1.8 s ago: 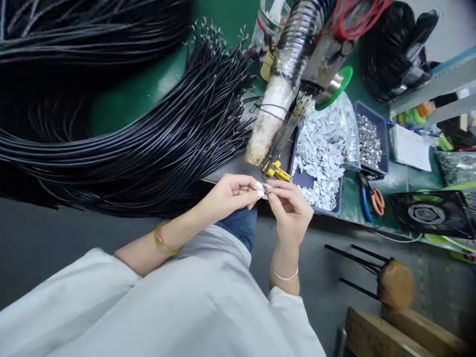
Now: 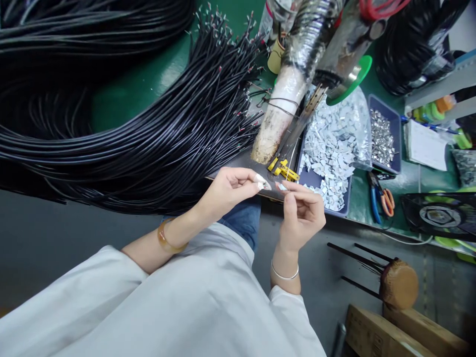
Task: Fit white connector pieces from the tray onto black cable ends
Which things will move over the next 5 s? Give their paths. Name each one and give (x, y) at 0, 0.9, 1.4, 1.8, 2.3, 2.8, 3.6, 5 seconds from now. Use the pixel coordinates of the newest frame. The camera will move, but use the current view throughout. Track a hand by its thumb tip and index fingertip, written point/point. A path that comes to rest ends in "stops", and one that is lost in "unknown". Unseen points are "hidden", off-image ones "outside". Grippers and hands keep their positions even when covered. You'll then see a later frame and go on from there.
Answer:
black cable: (244, 182) (248, 180) (249, 174) (248, 177) (247, 173) (247, 174) (247, 175) (248, 180)
small white connector piece: (281, 185) (274, 181) (276, 174) (273, 178) stops
thin solder wire: (278, 192) (274, 184) (271, 180) hidden hidden hidden hidden hidden
left hand: (269, 189)/(265, 192) (269, 186)/(268, 188) (272, 177)/(270, 180) (269, 182)/(270, 184) (268, 177)/(269, 181) (267, 181)/(270, 183) (266, 181)/(272, 180) (268, 182)/(264, 183)
right hand: (286, 194)/(288, 197) (272, 192)/(272, 194) (271, 187)/(272, 185) (273, 190)/(273, 189) (272, 185)/(271, 184) (273, 186)/(271, 185) (271, 187)/(271, 186) (272, 188)/(274, 187)

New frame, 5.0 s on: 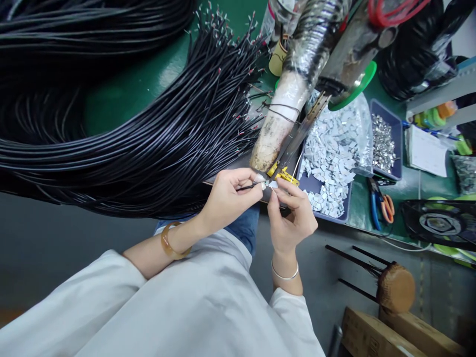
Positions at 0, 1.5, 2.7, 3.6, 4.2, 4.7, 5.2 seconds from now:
black cable: (246, 186) (246, 186) (242, 191) (248, 185) (249, 188) (246, 191) (224, 188)
small white connector piece: (272, 184) (271, 186) (269, 190) (273, 183) (271, 186) (268, 188) (244, 178)
left hand: (267, 189)/(263, 190) (265, 191)/(268, 192) (264, 192)/(264, 198) (264, 185)/(269, 189) (261, 186)/(266, 191) (258, 189)/(263, 194) (240, 181)/(246, 180)
right hand: (272, 195)/(274, 195) (271, 197)/(274, 199) (272, 197)/(272, 197) (270, 190)/(271, 193) (270, 191)/(272, 193) (268, 194)/(268, 196) (314, 236)/(325, 235)

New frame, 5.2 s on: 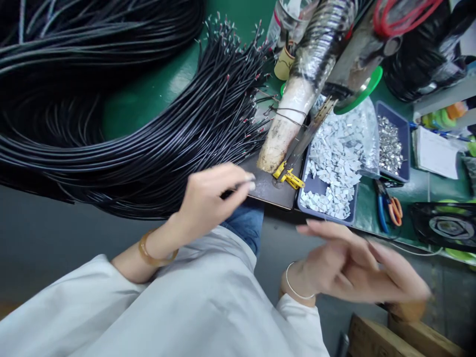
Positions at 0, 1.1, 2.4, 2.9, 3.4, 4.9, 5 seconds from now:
black cable: (232, 188) (184, 168) hidden hidden hidden hidden hidden
black cable: hidden hidden (213, 177) (256, 203) (255, 205) (249, 205) (246, 201)
small white connector piece: (251, 178) (198, 170) hidden hidden hidden hidden hidden
small white connector piece: hidden hidden (325, 200) (285, 195) (277, 197) (281, 189) (307, 191)
left hand: (248, 182)/(254, 181) (194, 169)/(194, 173) (233, 158)/(238, 153) (276, 206)/(277, 209) (282, 215)/(269, 218) (273, 208)/(273, 208) (270, 204)/(268, 204)
right hand: (321, 236)/(333, 235) (325, 180)/(326, 184) (328, 205)/(329, 209) (287, 205)/(285, 205) (278, 206)/(275, 205) (279, 207)/(279, 205) (299, 207)/(302, 206)

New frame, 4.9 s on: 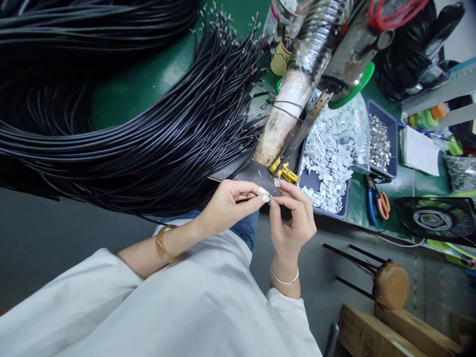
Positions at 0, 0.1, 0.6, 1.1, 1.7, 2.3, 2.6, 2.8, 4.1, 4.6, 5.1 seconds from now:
black cable: (246, 198) (243, 194) (236, 181) (245, 185) (250, 183) (253, 176) (252, 178) (251, 179) (254, 179) (252, 195) hidden
small white connector piece: (277, 182) (303, 184) (270, 180) (280, 186) (275, 184) (280, 176) (280, 178) (277, 179) (278, 179) (277, 196) hidden
thin solder wire: hidden hidden (262, 179) (285, 197) (280, 192) (276, 187) (277, 185) (277, 189) hidden hidden hidden
left hand: (270, 201)/(270, 202) (267, 197)/(265, 197) (258, 183)/(255, 184) (268, 191)/(266, 194) (269, 187)/(269, 192) (273, 179)/(272, 183) (269, 181)/(271, 183) (269, 183)/(269, 185) (266, 183)/(269, 188) (267, 198)/(267, 207) (238, 160)/(241, 157)
right hand: (275, 201)/(276, 198) (295, 201)/(298, 199) (269, 191)/(267, 187) (283, 203)/(288, 202) (274, 202)/(276, 204) (276, 199)/(277, 200) (275, 196)/(277, 196) (275, 198)/(277, 200) (274, 192)/(274, 193) (298, 203)/(303, 204) (325, 180)/(321, 184)

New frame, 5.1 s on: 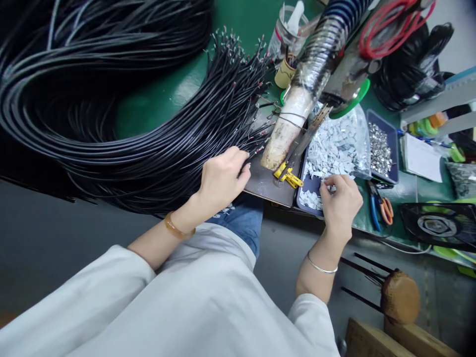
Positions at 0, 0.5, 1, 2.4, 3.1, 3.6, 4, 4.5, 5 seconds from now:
black cable: (247, 159) (247, 203) (259, 199) (256, 191) (254, 186) (258, 184) (259, 179) (259, 181) (259, 184)
black cable: hidden (256, 181) (260, 186) (256, 181) (248, 175) (253, 174) stops
small white connector piece: hidden (319, 203) (278, 193) (302, 189) (285, 187) (279, 187) (283, 180) (282, 181) (282, 185)
left hand: (245, 165)/(247, 163) (267, 202)/(263, 200) (281, 203)/(274, 206) (276, 196)/(265, 208) (272, 190)/(267, 197) (274, 188)/(265, 197) (276, 183)/(266, 190) (273, 184)/(268, 191) (272, 187)/(272, 193)
right hand: (327, 185)/(323, 188) (331, 193)/(338, 201) (280, 200)/(277, 200) (309, 196)/(303, 195) (288, 199)/(290, 199) (279, 199)/(281, 201) (280, 191)/(281, 190) (279, 189)/(282, 188) (328, 205)/(344, 198)

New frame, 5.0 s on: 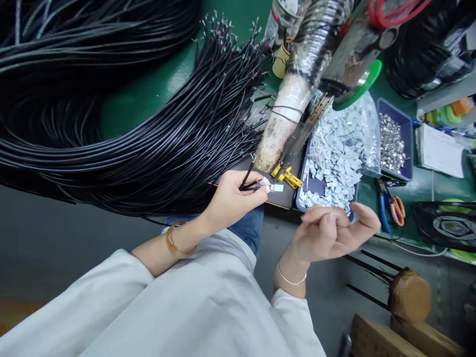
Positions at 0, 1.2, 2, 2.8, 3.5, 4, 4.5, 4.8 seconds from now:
black cable: (252, 186) (252, 186) (253, 187) (235, 202) hidden hidden hidden hidden
black cable: (247, 176) (248, 175) (249, 177) (250, 191) (251, 205) (253, 194) (254, 197) (253, 199)
small white connector piece: (277, 187) (276, 187) (279, 185) (260, 193) hidden hidden hidden hidden
small white connector piece: hidden hidden hidden hidden (314, 189) (287, 196) (273, 192) (275, 189)
thin solder wire: hidden (280, 194) hidden (317, 185) hidden hidden hidden hidden
left hand: (267, 190)/(267, 196) (267, 188)/(265, 197) (269, 188)/(271, 191) (258, 198)/(260, 208) (269, 212)/(266, 222) (273, 203)/(264, 209) stops
right hand: (328, 212)/(347, 206) (276, 195)/(277, 199) (301, 208)/(305, 213) (320, 192)/(322, 198) (315, 190)/(319, 194) (291, 199)/(289, 203) (277, 200)/(275, 201) (277, 201)/(275, 199)

